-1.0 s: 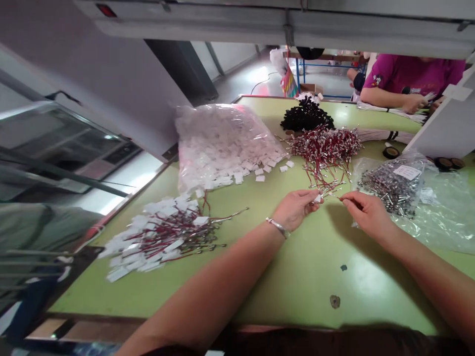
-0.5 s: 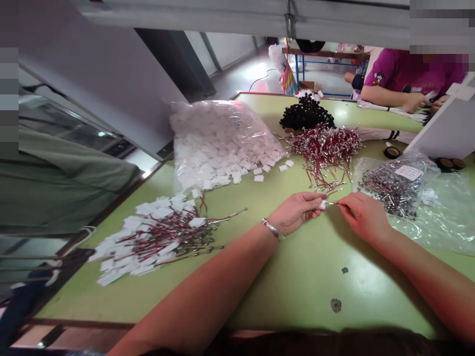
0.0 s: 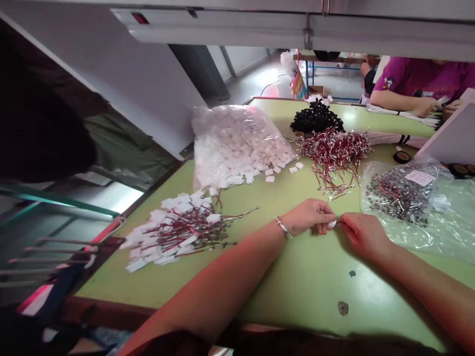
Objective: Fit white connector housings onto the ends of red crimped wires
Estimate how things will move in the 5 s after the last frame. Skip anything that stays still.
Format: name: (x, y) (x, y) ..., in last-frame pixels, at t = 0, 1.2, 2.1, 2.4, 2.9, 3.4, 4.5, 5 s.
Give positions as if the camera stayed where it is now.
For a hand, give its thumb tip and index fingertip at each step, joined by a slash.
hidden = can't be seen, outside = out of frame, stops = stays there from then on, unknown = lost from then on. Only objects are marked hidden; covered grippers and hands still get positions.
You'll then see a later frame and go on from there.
white connector housing: (332, 224) (310, 259) stops
red crimped wire: (340, 222) (331, 256) stops
white connector housing: (293, 170) (293, 170) (293, 170) (293, 170) (293, 170) (293, 170) (313, 181) (322, 187)
red crimped wire: hidden hidden (339, 196) (342, 201) (343, 200) (343, 211) (336, 190) (334, 198)
left hand: (343, 219)/(335, 224) (311, 184)/(310, 181) (338, 201)/(335, 201) (336, 200)/(339, 204) (342, 203)/(344, 210) (343, 212)/(342, 215) (315, 179)/(315, 180) (321, 183)/(324, 181)
right hand: (344, 224)/(346, 231) (372, 193)/(371, 193) (356, 204)/(351, 205) (355, 203)/(350, 203) (356, 202)/(352, 202) (349, 212)/(349, 218) (334, 196)/(335, 207) (335, 200)/(334, 210)

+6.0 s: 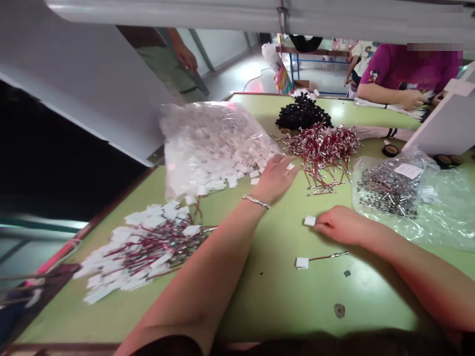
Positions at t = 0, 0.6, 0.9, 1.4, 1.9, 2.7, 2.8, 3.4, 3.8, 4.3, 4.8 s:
white connector housing: (310, 222) (307, 253) stops
red crimped wire: (318, 223) (322, 277) stops
white connector housing: (290, 166) (289, 178) (304, 178) (317, 197) (319, 214) (319, 214) (319, 214) (318, 214) (313, 193) (315, 190) (318, 195)
red crimped wire: hidden hidden hidden hidden (328, 196) (326, 188) (328, 194) (338, 197) (329, 197) (327, 191) (327, 198)
left hand: (301, 170)/(301, 163) (289, 180)/(295, 178) (308, 181)/(308, 174) (321, 199)/(323, 196) (324, 196)/(324, 200) (323, 192)/(325, 199) (323, 197)/(325, 200) (323, 223)/(321, 214) (317, 200)/(314, 193) (319, 195)/(318, 187) (321, 200)/(319, 194)
right hand: (315, 230)/(324, 237) (363, 198)/(362, 203) (354, 187)/(353, 190) (341, 185)/(336, 186) (337, 199)/(335, 200) (334, 192)/(326, 194) (333, 198)/(328, 202) (360, 198)/(357, 199) (336, 194)/(335, 198) (334, 195)/(332, 197) (331, 197)/(329, 201)

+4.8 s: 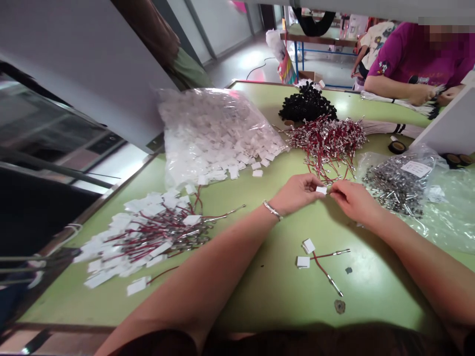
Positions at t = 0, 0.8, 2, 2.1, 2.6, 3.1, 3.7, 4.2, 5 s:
white connector housing: (321, 190) (311, 245) stops
red crimped wire: (331, 193) (312, 278) stops
red crimped wire: hidden hidden hidden hidden (325, 181) (333, 187) (337, 199) (337, 193) (338, 184)
left hand: (325, 195)/(322, 189) (319, 247)/(307, 245) (360, 185)/(357, 185) (347, 180)/(341, 176) (324, 187)/(323, 192) (333, 191)/(333, 196) (330, 201)/(332, 202) (319, 193)/(323, 202) (301, 171)/(303, 169)
right hand: (334, 192)/(333, 196) (353, 227)/(351, 229) (378, 179)/(373, 174) (377, 179)/(373, 176) (363, 191)/(358, 190) (338, 188)/(334, 189) (339, 202)/(343, 209) (336, 202)/(322, 191) (343, 188)/(339, 191)

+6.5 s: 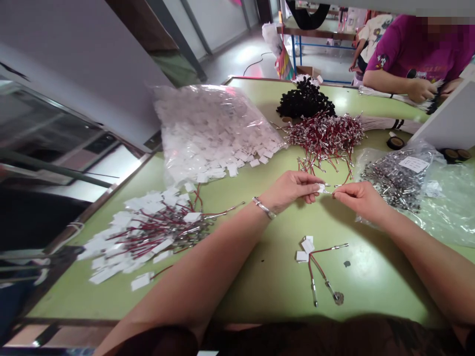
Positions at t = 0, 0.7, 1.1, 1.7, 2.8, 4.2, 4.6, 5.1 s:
white connector housing: (321, 188) (316, 199) (311, 234) stops
red crimped wire: (331, 193) (323, 201) (330, 236) stops
white connector housing: hidden hidden hidden (312, 171) (321, 188) hidden hidden hidden
red crimped wire: hidden hidden hidden hidden (329, 191) (329, 217) (332, 209) (326, 188)
left hand: (322, 190)/(324, 186) (322, 191)/(321, 192) (258, 165)/(259, 162) (310, 171)/(312, 166) (319, 182)/(326, 185) (325, 208)/(333, 195) (330, 207)/(329, 211) (328, 191)/(330, 193)
right hand: (335, 195)/(335, 205) (327, 202)/(327, 211) (327, 206)/(336, 218) (341, 176)/(339, 178) (331, 191)/(331, 197) (352, 185)/(346, 190) (366, 193)/(363, 195) (354, 184)/(349, 186)

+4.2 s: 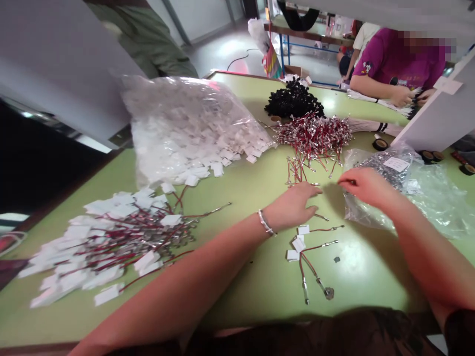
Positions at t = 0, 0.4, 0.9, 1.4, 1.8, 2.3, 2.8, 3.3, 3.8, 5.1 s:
red crimped wire: (319, 216) (322, 207) (315, 187) (317, 187) (321, 198) (307, 215) (290, 236) stops
red crimped wire: hidden hidden hidden hidden hidden (302, 185) (311, 187) (322, 184) (323, 196) (321, 190)
left hand: (315, 207)/(322, 194) (320, 206)/(319, 210) (318, 190)/(320, 192) (317, 189)/(318, 198) (320, 200)/(317, 203) (308, 223)/(292, 235) (309, 186)/(308, 190) (319, 189)/(324, 191) (317, 198)/(319, 203) (252, 166)/(256, 159)
right hand: (341, 185)/(335, 189) (354, 192)/(351, 193) (343, 183)/(338, 185) (326, 190)/(321, 192) (324, 200)/(323, 206) (325, 223)/(324, 225) (327, 225)/(327, 228) (330, 188)/(330, 188) (327, 196)/(330, 202) (330, 193)/(325, 196)

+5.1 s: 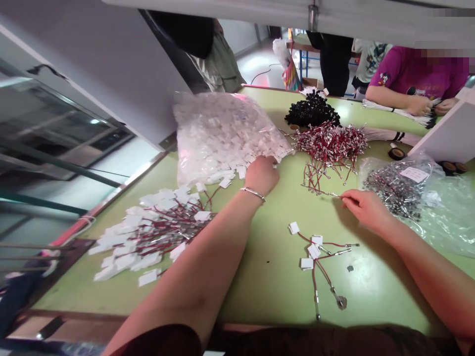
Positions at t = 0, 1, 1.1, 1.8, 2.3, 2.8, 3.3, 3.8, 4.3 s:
white connector housing: (275, 165) (328, 191) (329, 193) (319, 220) (310, 261) stops
red crimped wire: (336, 196) (339, 196) (340, 196) (327, 222) (325, 280) stops
white connector housing: hidden hidden hidden hidden (281, 165) (291, 169) (304, 173) (294, 186) (294, 186)
red crimped wire: hidden hidden hidden hidden (317, 190) (317, 190) (317, 190) (324, 193) (334, 191)
left hand: (272, 170)/(275, 164) (329, 195)/(328, 188) (330, 196)/(330, 189) (289, 159)/(296, 158) (280, 168)/(284, 165) (290, 166)/(290, 158) (306, 176)/(310, 170) (328, 193)/(324, 195) (332, 192)/(332, 195)
right hand: (344, 200)/(339, 202) (344, 199)/(342, 207) (345, 199)/(344, 207) (330, 220)/(330, 227) (355, 194)/(351, 198) (364, 185)/(362, 187) (362, 184)/(355, 183) (353, 189)/(347, 187) (342, 194)/(338, 195)

